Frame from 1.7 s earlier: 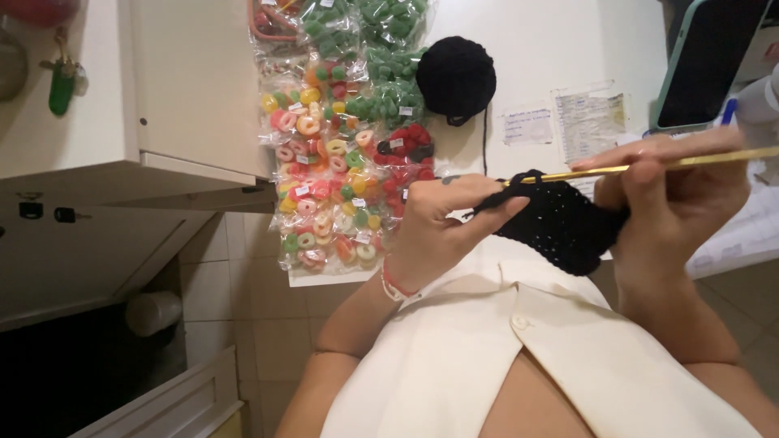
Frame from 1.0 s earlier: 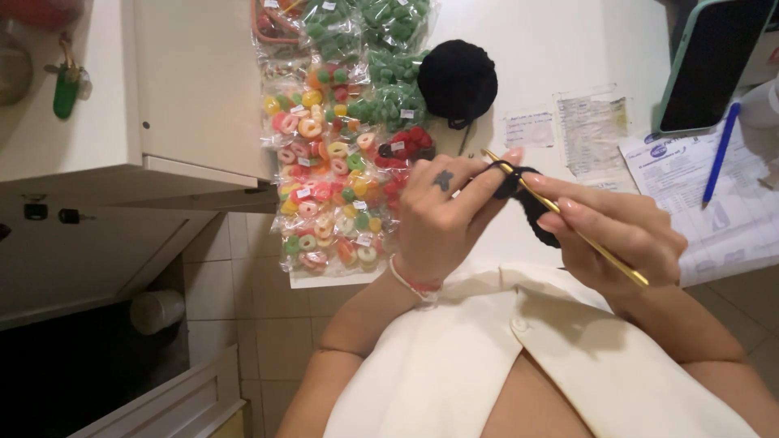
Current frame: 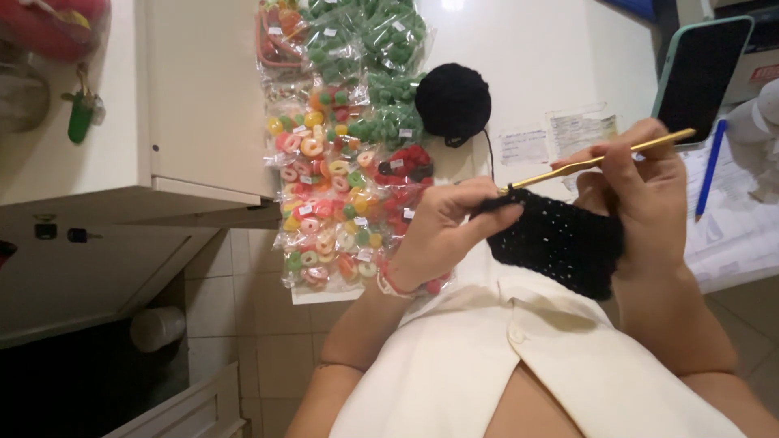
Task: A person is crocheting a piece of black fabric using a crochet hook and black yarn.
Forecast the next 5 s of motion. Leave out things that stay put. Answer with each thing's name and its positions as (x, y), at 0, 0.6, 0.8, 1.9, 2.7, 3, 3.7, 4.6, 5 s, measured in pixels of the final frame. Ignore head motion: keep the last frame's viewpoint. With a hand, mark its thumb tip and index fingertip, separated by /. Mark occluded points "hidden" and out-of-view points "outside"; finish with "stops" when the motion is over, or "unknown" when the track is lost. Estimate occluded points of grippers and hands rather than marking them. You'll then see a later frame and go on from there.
gold crochet hook: (596, 162) (582, 246) (552, 252) (624, 168) (634, 197) (642, 236) (645, 231) (579, 222) (623, 214)
black crocheted fabric piece: (556, 241) (528, 221) (522, 209) (566, 243) (558, 245) (553, 235) (553, 239) (539, 234) (551, 244)
left hand: (513, 213)/(516, 215) (505, 196)/(508, 178) (500, 195)/(501, 183) (514, 217)/(514, 221) (517, 213)/(518, 209) (516, 209)/(513, 209) (516, 212)/(508, 189) (519, 211)/(526, 192) (513, 212)/(529, 190)
right hand: (612, 143)/(617, 168) (561, 240)/(574, 232) (528, 245)/(544, 238) (637, 146)/(637, 170) (646, 182)/(660, 195) (636, 257)/(647, 227) (652, 236)/(612, 210) (571, 224)/(586, 217) (625, 213)/(623, 204)

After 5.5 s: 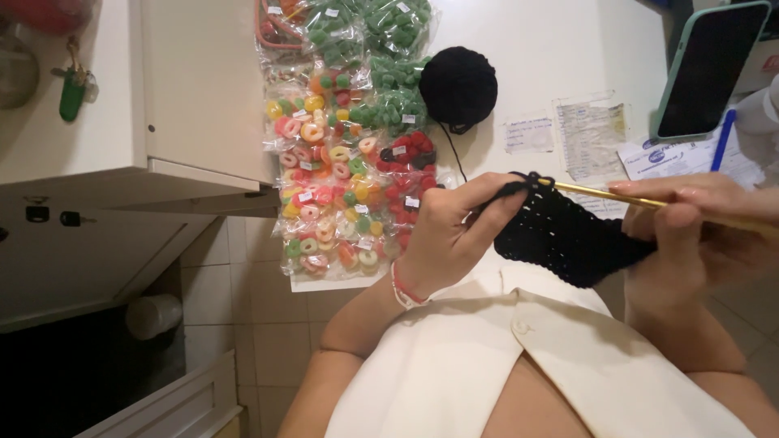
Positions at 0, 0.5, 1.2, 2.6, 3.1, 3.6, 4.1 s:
gold crochet hook: (651, 203) (624, 174) (589, 225) (626, 165) (641, 235) (565, 246) (660, 180)
black crocheted fabric piece: (564, 236) (579, 243) (554, 220) (512, 231) (511, 219) (517, 193) (521, 211)
left hand: (515, 200)/(525, 186) (528, 211)/(538, 199) (535, 192)/(543, 160) (530, 218)/(539, 212) (527, 207)/(537, 187) (520, 188)/(519, 172) (527, 194)/(532, 189)
right hand: (684, 214)/(647, 204) (651, 158)/(651, 181) (580, 227)/(590, 217) (642, 157)/(642, 161) (651, 252)/(623, 228) (556, 252)/(572, 248) (670, 175)/(675, 167)

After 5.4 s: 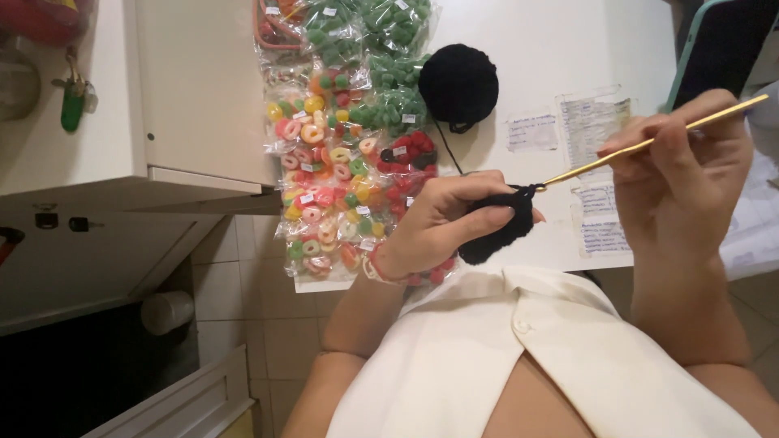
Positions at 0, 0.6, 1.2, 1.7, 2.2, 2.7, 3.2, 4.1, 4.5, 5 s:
gold crochet hook: (651, 142) (555, 219) (644, 139) (574, 181) (581, 170) (626, 165) (622, 232) (735, 157) outside (695, 255)
black crocheted fabric piece: (499, 229) (497, 165) (493, 212) (538, 209) (545, 200) (569, 202) (572, 236) (597, 233) (597, 225) (582, 212)
left hand: (506, 213)/(533, 208) (512, 178)/(507, 176) (504, 200)/(524, 179) (528, 197)/(523, 208) (549, 219)/(537, 197) (527, 285)/(498, 268) (581, 261)/(548, 245) (618, 215)/(622, 201) (607, 208)/(612, 188) (589, 196)/(591, 180)
right hand: (667, 123)/(661, 134) (538, 223)/(557, 215) (657, 128)/(663, 138) (577, 183)/(575, 176) (559, 173)/(589, 173) (614, 159)/(644, 171) (602, 229)/(631, 241) (736, 159)/(747, 136) (771, 174)/outside (648, 233)/(701, 255)

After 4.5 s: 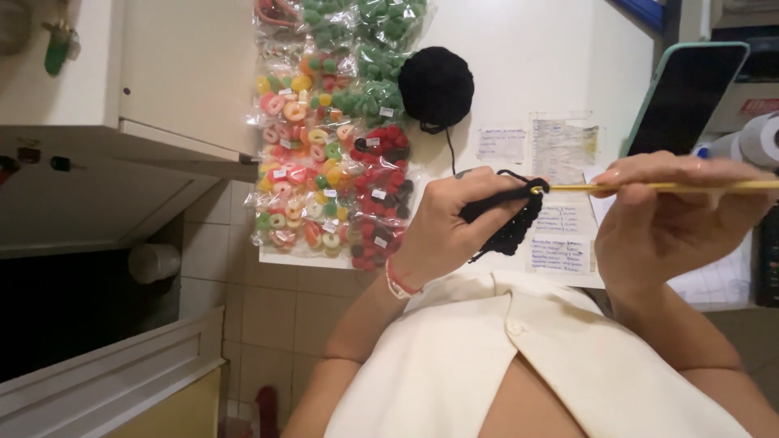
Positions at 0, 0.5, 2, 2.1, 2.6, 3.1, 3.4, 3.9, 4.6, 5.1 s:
gold crochet hook: (657, 187) (571, 250) (575, 195) (594, 178) (602, 130) (638, 152) (613, 141) (638, 170) (558, 218) (639, 161)
black crocheted fabric piece: (509, 219) (500, 207) (505, 205) (501, 218) (478, 243) (476, 245) (479, 245) (492, 227) (496, 201) (491, 213)
left hand: (518, 204)/(525, 188) (507, 193)/(511, 179) (515, 187)/(521, 164) (518, 201)/(523, 167) (503, 232)/(524, 218) (504, 230)/(526, 227) (507, 233)/(527, 220) (513, 209)/(521, 195) (510, 181)/(500, 174) (503, 192)/(505, 182)
right hand: (638, 184)/(694, 169) (542, 229)/(570, 248) (538, 196)/(561, 189) (567, 190)/(604, 169) (596, 128)/(602, 120) (620, 159)/(638, 145) (609, 131)/(612, 135) (627, 165)/(666, 148) (531, 198)/(554, 211) (611, 164)/(649, 146)

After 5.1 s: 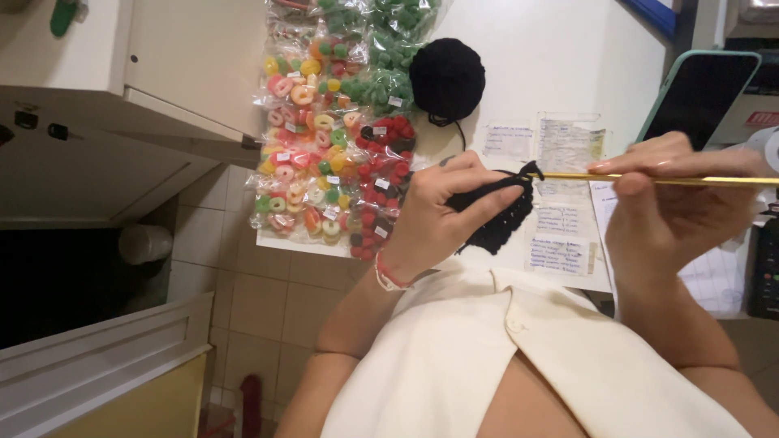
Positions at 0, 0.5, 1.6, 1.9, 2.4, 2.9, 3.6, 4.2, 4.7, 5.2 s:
gold crochet hook: (654, 179) (594, 232) (603, 145) (633, 182) (568, 260) (586, 246) (568, 231) (589, 173) (634, 143) (565, 208)
black crocheted fabric piece: (497, 215) (499, 190) (483, 239) (490, 229) (496, 214) (504, 199) (510, 190) (523, 201) (508, 202) (521, 186)
left hand: (511, 195)/(514, 186) (508, 160)/(492, 171) (506, 231)/(515, 225) (516, 210)/(520, 206) (508, 188)/(506, 190) (518, 180)/(505, 182) (518, 174)/(502, 164) (530, 189)/(533, 178) (512, 187)/(517, 176) (521, 183)/(514, 171)
right hand: (625, 179)/(666, 165) (559, 213)/(595, 228) (599, 135)/(607, 144) (608, 175)/(640, 169) (539, 238)/(561, 248) (560, 233)/(592, 239) (534, 211)/(557, 214) (574, 174)/(606, 171) (620, 136)/(639, 139) (540, 198)/(561, 203)

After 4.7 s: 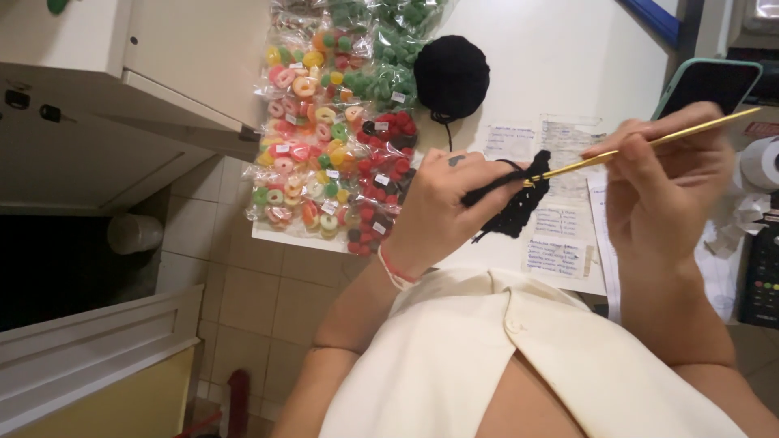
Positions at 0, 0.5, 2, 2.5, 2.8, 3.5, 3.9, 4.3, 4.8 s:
gold crochet hook: (640, 146) (572, 207) (597, 171) (645, 192) (570, 215) (630, 155) (573, 218) (625, 160) (614, 150)
black crocheted fabric piece: (512, 201) (527, 184) (525, 211) (520, 199) (519, 197) (519, 191) (524, 174) (508, 229) (497, 240)
left hand: (517, 186)/(522, 175) (527, 181)/(521, 169) (521, 199)/(519, 186) (515, 189)/(512, 179) (517, 187)/(511, 180) (507, 183)/(519, 162) (515, 174)/(511, 158) (512, 214)/(505, 220) (507, 231)/(513, 219)
right hand: (627, 138)/(645, 141) (546, 196)/(568, 202) (575, 172)/(596, 168) (610, 185)/(649, 182) (540, 199)/(563, 203) (615, 147)/(646, 149) (549, 206)/(581, 216) (614, 165)/(636, 152) (611, 144)/(622, 141)

